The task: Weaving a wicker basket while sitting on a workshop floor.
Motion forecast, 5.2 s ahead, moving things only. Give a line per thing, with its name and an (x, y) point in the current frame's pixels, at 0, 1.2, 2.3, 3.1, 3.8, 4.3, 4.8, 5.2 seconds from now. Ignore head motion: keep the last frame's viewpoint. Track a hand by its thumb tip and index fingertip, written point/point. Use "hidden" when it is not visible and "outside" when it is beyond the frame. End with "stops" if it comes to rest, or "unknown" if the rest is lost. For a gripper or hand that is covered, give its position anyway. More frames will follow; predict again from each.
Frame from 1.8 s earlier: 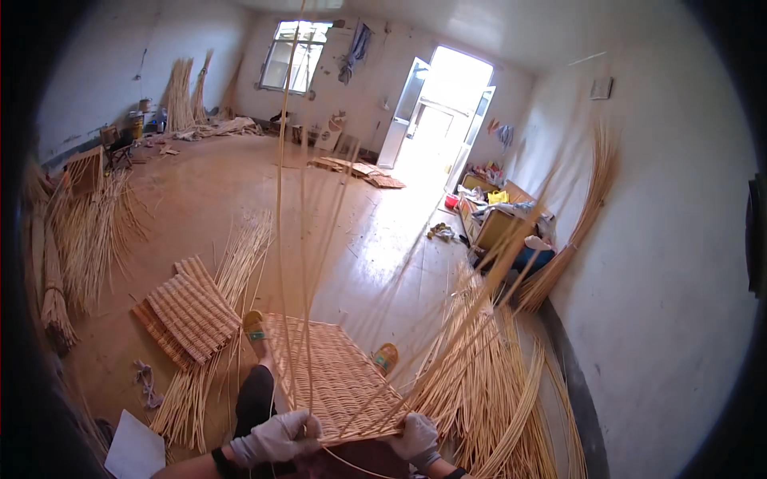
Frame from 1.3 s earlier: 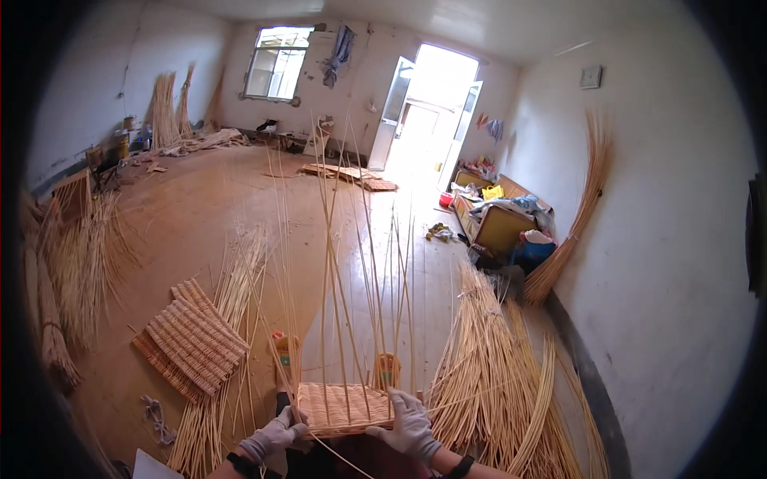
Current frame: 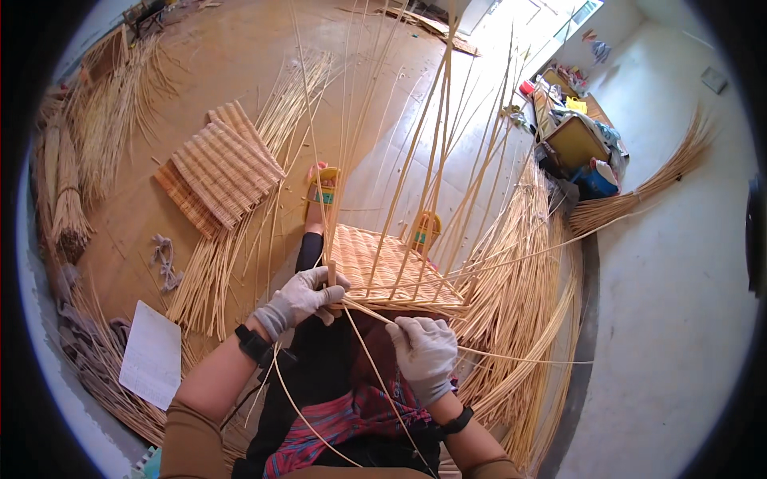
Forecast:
wicker basket with upright stakes: (386, 271) (363, 268) (370, 271) (372, 273) (360, 269) (364, 269) (372, 277) (380, 276)
left hand: (343, 291)/(345, 285) (350, 286)/(348, 285) (351, 312)/(365, 296) (355, 305)/(354, 298) (338, 296)/(332, 292) (339, 295)/(333, 288) (369, 309)/(382, 284) (370, 309)/(381, 290)
right hand: (397, 325)/(403, 320) (359, 248)/(346, 212) (332, 343)/(328, 336) (446, 304)/(460, 298) (394, 275)/(393, 231) (374, 284)/(389, 288) (428, 304)/(415, 312) (459, 293)/(460, 296)

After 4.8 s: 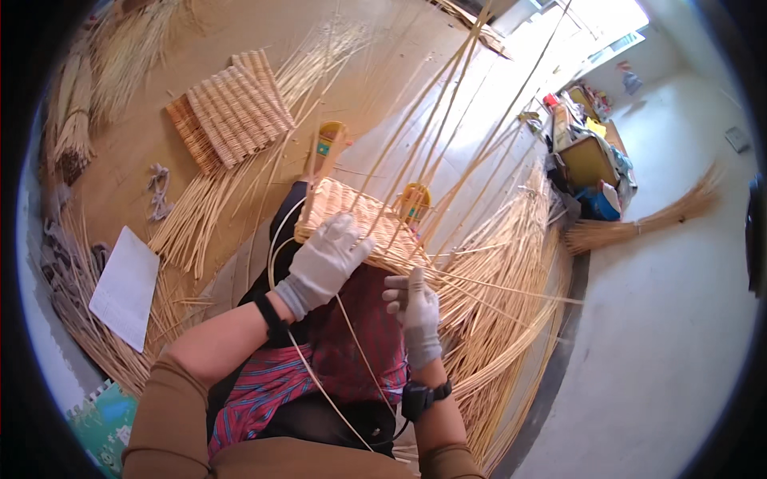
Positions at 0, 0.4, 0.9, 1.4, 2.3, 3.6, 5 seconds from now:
long wicker strand: hidden hidden hidden (238, 229) (255, 212) (476, 334) (439, 220)
left hand: (353, 258)/(371, 235) (354, 260)/(369, 242) (355, 262)/(378, 240) (312, 246)/(319, 220) (238, 248)/(238, 250) (359, 290)/(372, 286) (365, 267)/(394, 243)
right hand: (414, 266)/(399, 273) (448, 261)/(448, 264) (449, 232)/(464, 203) (379, 269)/(392, 241) (377, 269)/(393, 251) (424, 312)/(422, 306) (431, 162)/(461, 123)

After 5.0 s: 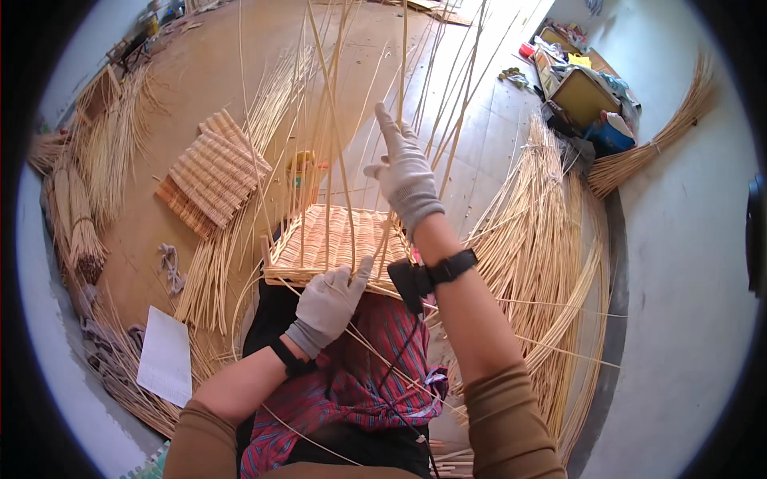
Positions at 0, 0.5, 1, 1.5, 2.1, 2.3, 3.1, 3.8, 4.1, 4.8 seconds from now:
long wicker strand: (389, 222) (478, 307) (491, 304) hidden hidden hidden hidden hidden hidden hidden
left hand: (347, 289)/(366, 257) (353, 291)/(373, 265) (373, 292)/(382, 273) (379, 293)/(395, 263) (384, 289)/(403, 265) (385, 291)/(404, 272) (326, 278)/(339, 281) (342, 300)/(337, 278) (359, 290)/(355, 267) (354, 360)/(353, 349)
right hand: (372, 162)/(386, 109) (489, 299)/(481, 292) (464, 314)/(442, 323) (436, 256)/(441, 232) (449, 251)/(478, 216) (442, 273)/(447, 247) (337, 238)/(346, 236) (361, 249)/(381, 220) (363, 263)/(374, 250) (377, 266)/(381, 245)

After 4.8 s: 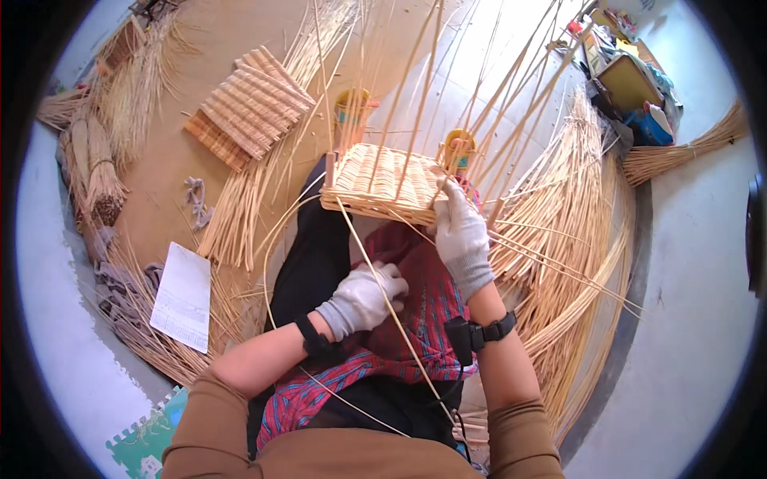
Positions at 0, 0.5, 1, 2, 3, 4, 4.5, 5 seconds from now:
wicker basket with upright stakes: (389, 186) (409, 191) (413, 195) (412, 187) (394, 183) (411, 186) (422, 183) (428, 183)
left hand: (400, 302)/(400, 291) outside outside (383, 222)/(381, 221) (388, 209)/(397, 216) (474, 229)/(479, 202) (468, 226)/(478, 205) (468, 235)/(474, 215)
right hand: (438, 204)/(443, 183) (434, 214)/(438, 189) (435, 212)/(438, 194) (430, 208)/(433, 175) (398, 167)/(407, 168) (470, 257)/(481, 227) (480, 248)/(478, 229) (478, 242)/(474, 231)

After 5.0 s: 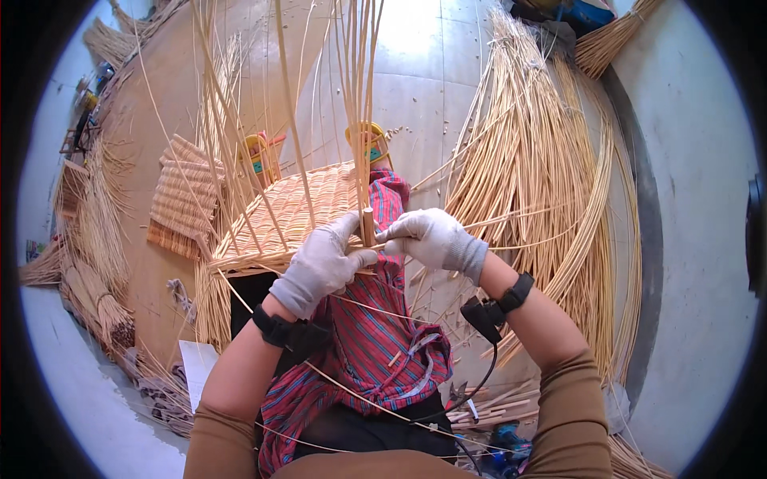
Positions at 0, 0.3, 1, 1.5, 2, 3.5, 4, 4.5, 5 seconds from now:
wicker basket with upright stakes: (300, 218) (302, 217) (291, 218) (291, 220) (287, 222) (293, 217) (267, 272) (304, 219) (295, 213)
left hand: (369, 249)/(370, 221) (364, 254)/(370, 230) (376, 264)/(369, 222) (378, 257)/(373, 206) (357, 255)/(371, 208) (377, 234)/(368, 227) (273, 354)/(260, 346) (255, 266)/(247, 254) (256, 260)/(247, 255)
right hand: (385, 249)/(381, 238) (403, 246)/(399, 180) (377, 222)/(360, 177) (409, 244)/(401, 229) (424, 261)/(414, 248) (377, 214)/(374, 184) (398, 336)/(390, 330) (303, 252)/(308, 220) (294, 206)/(291, 186)

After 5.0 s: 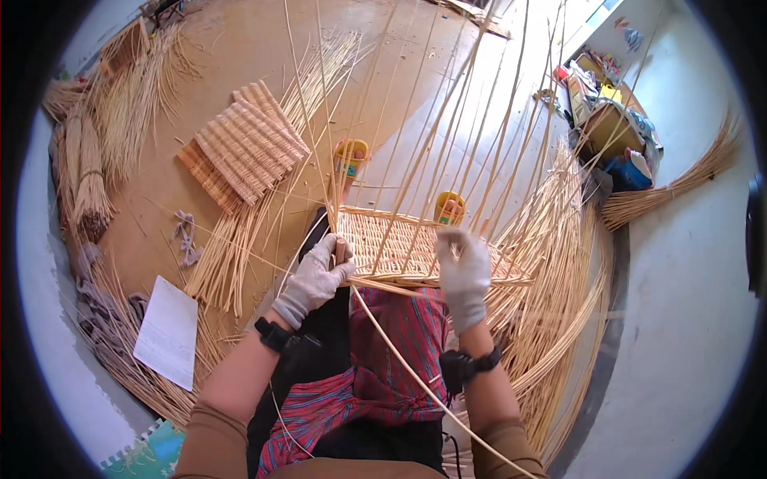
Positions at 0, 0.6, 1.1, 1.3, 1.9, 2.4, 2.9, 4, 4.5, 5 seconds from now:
wicker basket with upright stakes: (419, 249) (419, 249) (420, 250) (419, 249) (419, 251) (417, 255) (418, 251) (416, 253) (391, 248) (389, 241)
left hand: (355, 266)/(348, 257) (350, 270)/(345, 258) (348, 272)/(343, 259) (349, 272)/(343, 259) (366, 263)/(338, 264) (366, 259)/(332, 262) (340, 239)/(331, 258) (328, 254)/(333, 257) (317, 269)/(304, 248) (319, 259)/(296, 232)
right hand: (431, 245)/(436, 229) (392, 302)/(388, 289) (405, 293)/(408, 308) (409, 295)/(407, 299) (408, 203)/(418, 169) (425, 255)/(444, 218) (388, 275)/(396, 255) (434, 316)/(422, 304) (427, 303)/(423, 299) (390, 168)/(388, 117)

